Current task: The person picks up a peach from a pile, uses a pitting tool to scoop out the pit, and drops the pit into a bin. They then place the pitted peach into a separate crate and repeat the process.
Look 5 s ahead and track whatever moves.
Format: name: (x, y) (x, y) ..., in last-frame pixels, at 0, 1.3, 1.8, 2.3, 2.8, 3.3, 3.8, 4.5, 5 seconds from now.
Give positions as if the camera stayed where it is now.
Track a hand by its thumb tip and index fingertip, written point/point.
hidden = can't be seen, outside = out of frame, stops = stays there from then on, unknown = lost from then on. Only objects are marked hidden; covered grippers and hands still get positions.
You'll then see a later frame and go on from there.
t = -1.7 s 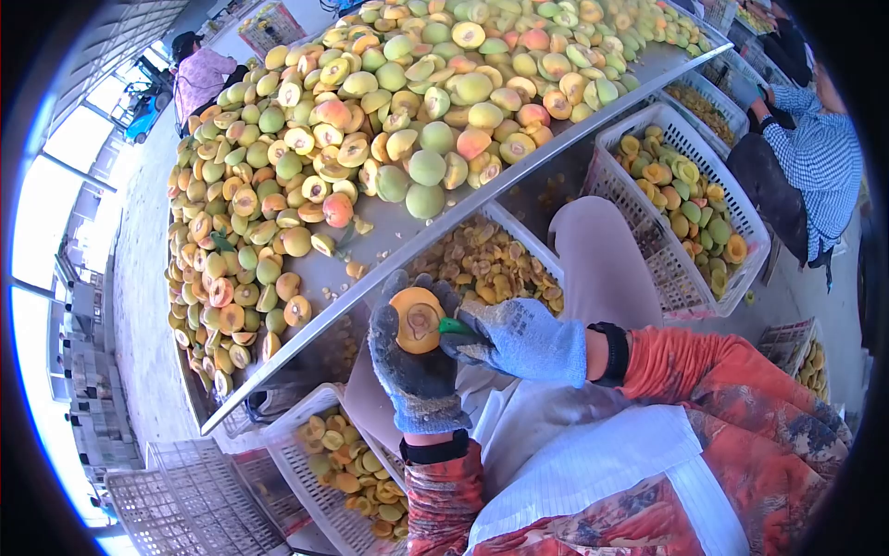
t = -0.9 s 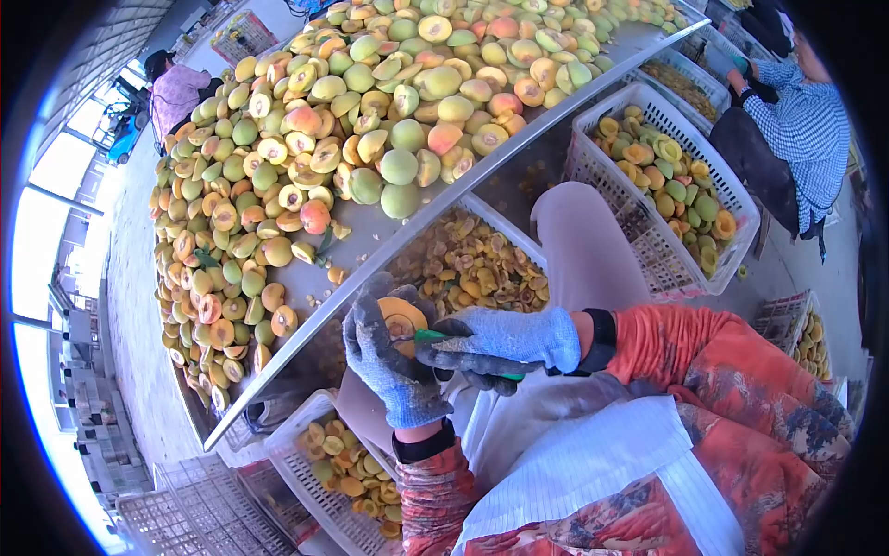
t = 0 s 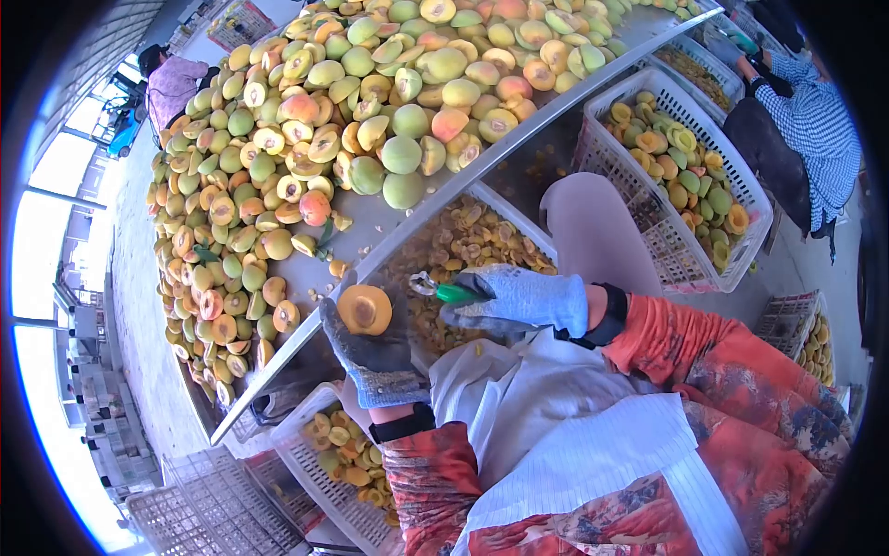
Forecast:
green-handled pitting tool: (450, 292) (433, 277) (457, 308) (458, 308) (470, 298) (417, 365) (377, 370) (433, 303) (497, 230)
orange peach half: (364, 310) (421, 310) (413, 310) (430, 290) (409, 287) (376, 330) (339, 373) (359, 355) hidden
left hand: (326, 303)/(354, 282) (435, 299)/(414, 271) (410, 290)/(394, 260) (386, 269)/(412, 242) (358, 293)/(382, 266) (345, 336)/(353, 305) (304, 365)/(310, 340) (305, 360)/(329, 328) (325, 400)/(323, 380)
right hand: (459, 325)/(468, 315) (442, 302)/(429, 260) (477, 321)/(467, 285) (488, 323)/(467, 290) (463, 352)/(448, 320) (424, 404)/(411, 376) (389, 382)/(377, 357) (441, 340)/(433, 316) (503, 259)/(489, 240)

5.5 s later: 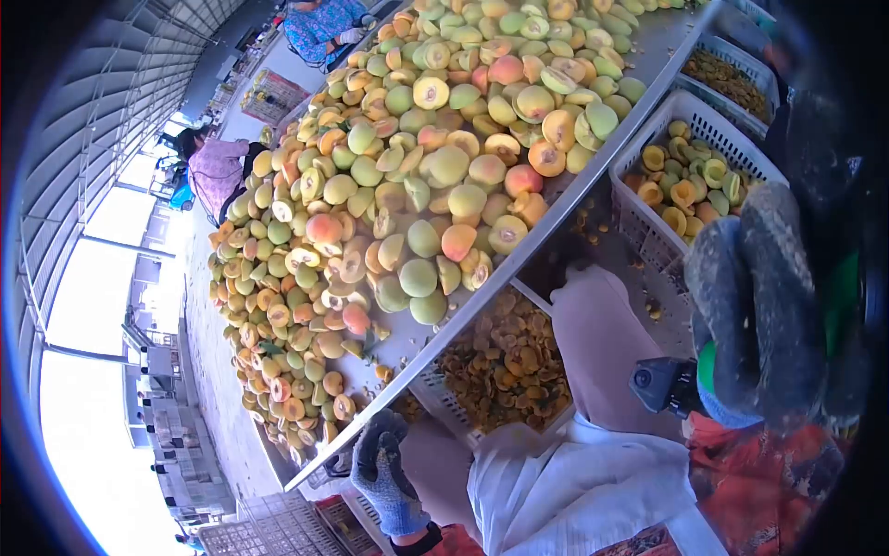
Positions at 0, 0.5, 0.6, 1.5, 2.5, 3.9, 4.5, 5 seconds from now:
green-handled pitting tool: (711, 367) (816, 366) (827, 426) (484, 405) (445, 435) (458, 430) (465, 429) (474, 433)
green-skinned peach half: (392, 293) (392, 293) (392, 293) (389, 289) (419, 434) (439, 427) (427, 434) (440, 442)
left hand: (388, 446)/(378, 428) (396, 447)/(398, 425) (396, 469)/(402, 447) (404, 300)/(390, 291) (392, 421)/(414, 398) (424, 423)/(428, 403) (404, 431)/(417, 401) (418, 426)/(427, 405)

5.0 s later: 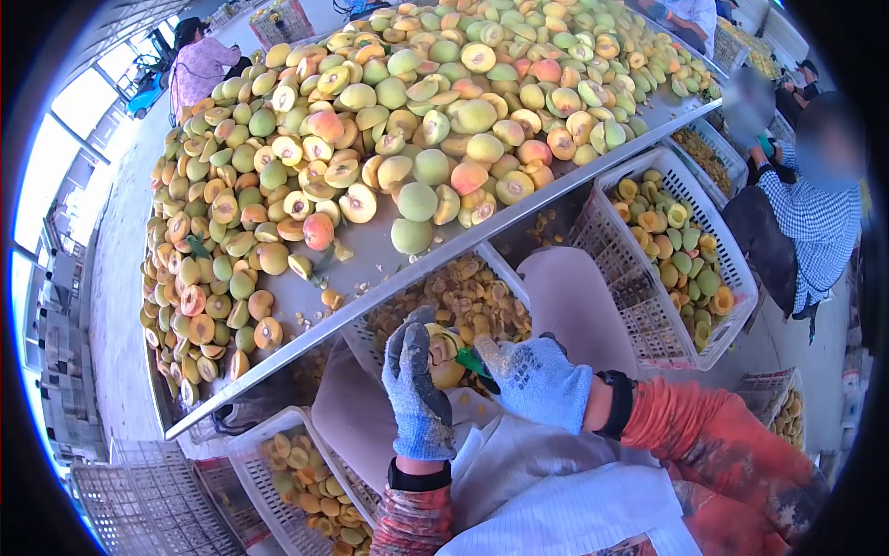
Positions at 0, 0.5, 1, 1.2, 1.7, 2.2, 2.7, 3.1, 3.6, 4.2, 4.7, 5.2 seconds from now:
green-handled pitting tool: (469, 360) (450, 395) (452, 383) (454, 393) (441, 398) (439, 371) (448, 315) (404, 343) (426, 368) (452, 323) (494, 320) (477, 316)
green-skinned peach half: (443, 356) (419, 373) (418, 358) (428, 373) (411, 368) (410, 339) (364, 321) (378, 331) (377, 335) (280, 445) hidden hidden
green-skinned peach half: (417, 202) (417, 202) (417, 202) (417, 202) (417, 202) (417, 202) (417, 202) (417, 202) (417, 202) (417, 202) (421, 199) (362, 281)
left hand: (415, 335)/(422, 316) (398, 349)/(397, 331) (402, 345)/(390, 321) (406, 350)/(404, 333) (392, 350)/(395, 334) (382, 317)/(393, 302) (333, 308)/(355, 290) (347, 308)/(364, 290) (339, 313)/(361, 294) (253, 435)/(253, 412) (423, 217)/(402, 174) (325, 266)/(368, 247)
right hand: (487, 379)/(483, 342) (459, 421)/(449, 374) (456, 418)/(446, 406) (457, 410)/(460, 391) (458, 429)/(449, 417) (449, 406)/(440, 408) (453, 337)/(453, 307) (442, 352)/(417, 318) (439, 390)/(416, 359) (449, 351)/(449, 324) (487, 346)/(485, 316) (477, 345)/(473, 305)

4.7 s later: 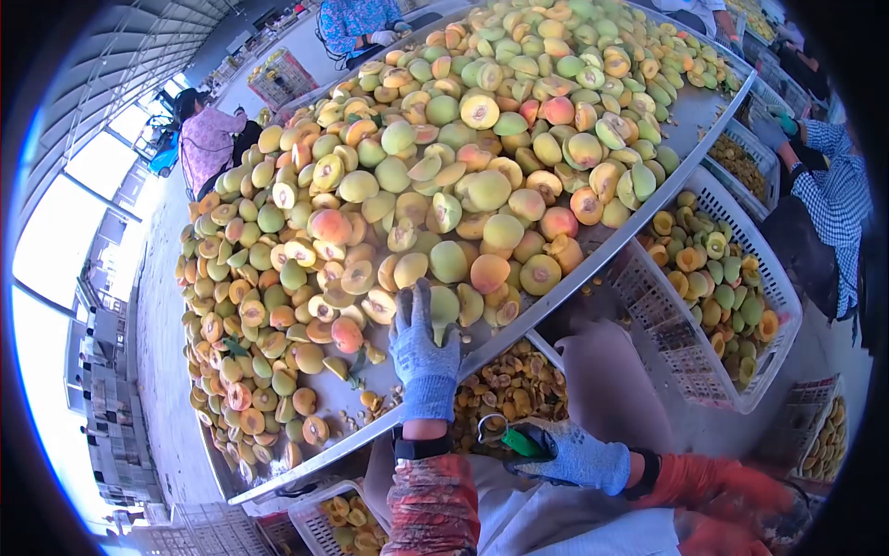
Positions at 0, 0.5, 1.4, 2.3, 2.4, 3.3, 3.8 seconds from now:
green-handled pitting tool: (520, 442) (500, 449) (475, 505) (479, 489) (471, 508) (454, 492) (444, 505)
green-skinned peach half: (442, 304) (389, 417) (439, 497) (446, 468) (432, 483) (428, 461) (420, 451)
left hand: (444, 332)/(414, 292) (349, 425)/(388, 393) (423, 507)/(430, 475) (433, 476)/(417, 461) (417, 493)/(396, 476) (406, 465)/(411, 452) (384, 454)/(388, 437)
right hand: (511, 472)/(512, 435) (500, 476)/(496, 438) (484, 529)/(492, 498) (498, 508)/(488, 478) (475, 531)/(472, 501) (459, 523)/(451, 488) (444, 537)/(432, 505)

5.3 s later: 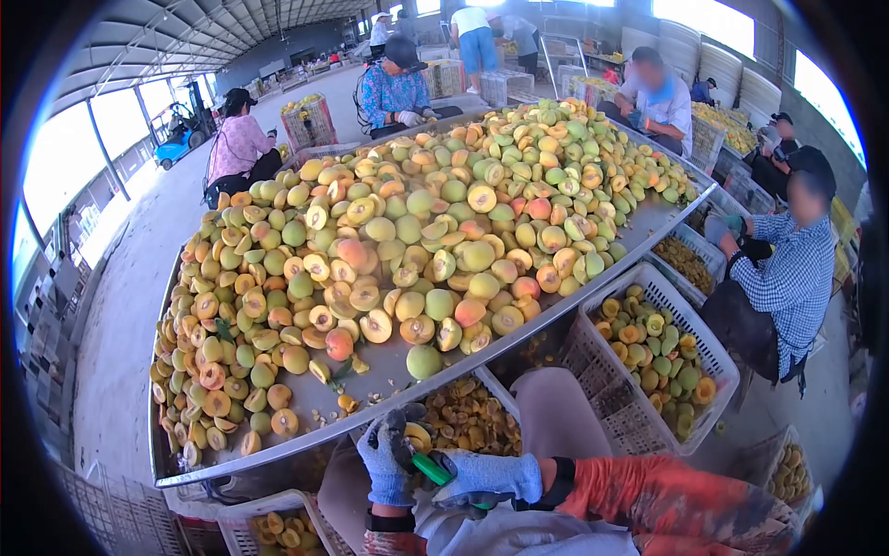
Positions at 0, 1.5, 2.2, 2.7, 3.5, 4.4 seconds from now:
green-handled pitting tool: (431, 468) (452, 422) (450, 436) (454, 437) (437, 440) (424, 489)
green-skinned peach half: (415, 438) (376, 394) (380, 454) (344, 454) (417, 465) (386, 452)
left hand: (403, 418)/(417, 418) (359, 387)/(372, 374) (379, 456)/(372, 427) (326, 452)/(335, 436) (409, 448)/(418, 437) (354, 434)/(383, 419)
right hand: (433, 496)/(418, 478) (452, 442)/(457, 417) (457, 453)/(447, 424) (458, 451)/(446, 427) (459, 459)/(451, 427) (425, 502)/(417, 486)

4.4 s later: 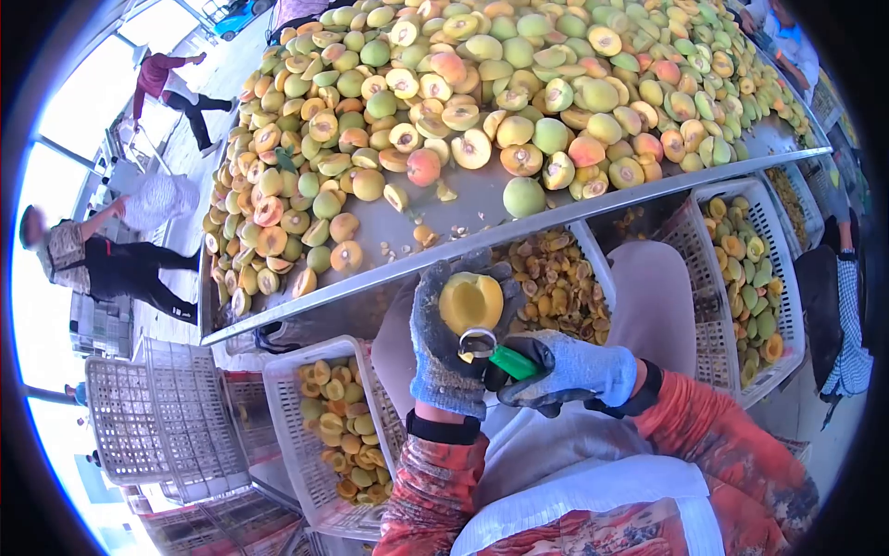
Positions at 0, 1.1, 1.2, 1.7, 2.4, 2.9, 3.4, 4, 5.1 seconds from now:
green-handled pitting tool: (510, 361) (607, 294) (593, 267) (516, 328) (510, 338) (498, 359) (510, 314) (513, 329) (533, 259)
green-skinned peach half: (524, 197) (504, 188) (474, 194) (478, 321) (480, 326) (473, 337) (492, 285) (488, 277) (458, 270)
left hand: (433, 273)/(473, 257) (512, 179)/(498, 167) (463, 178)/(481, 171) (465, 304)/(474, 279) (462, 308)/(465, 282) (455, 302)/(465, 287) (481, 262)/(473, 242) (493, 265)/(482, 262) (424, 245)/(445, 238)
right hand: (507, 380)/(500, 355) (610, 311)/(603, 260) (595, 310)/(593, 261) (528, 362)/(530, 317) (518, 373)/(519, 333) (515, 388)/(507, 355) (512, 346)/(522, 313) (503, 362)/(507, 345) (545, 296)/(526, 273)

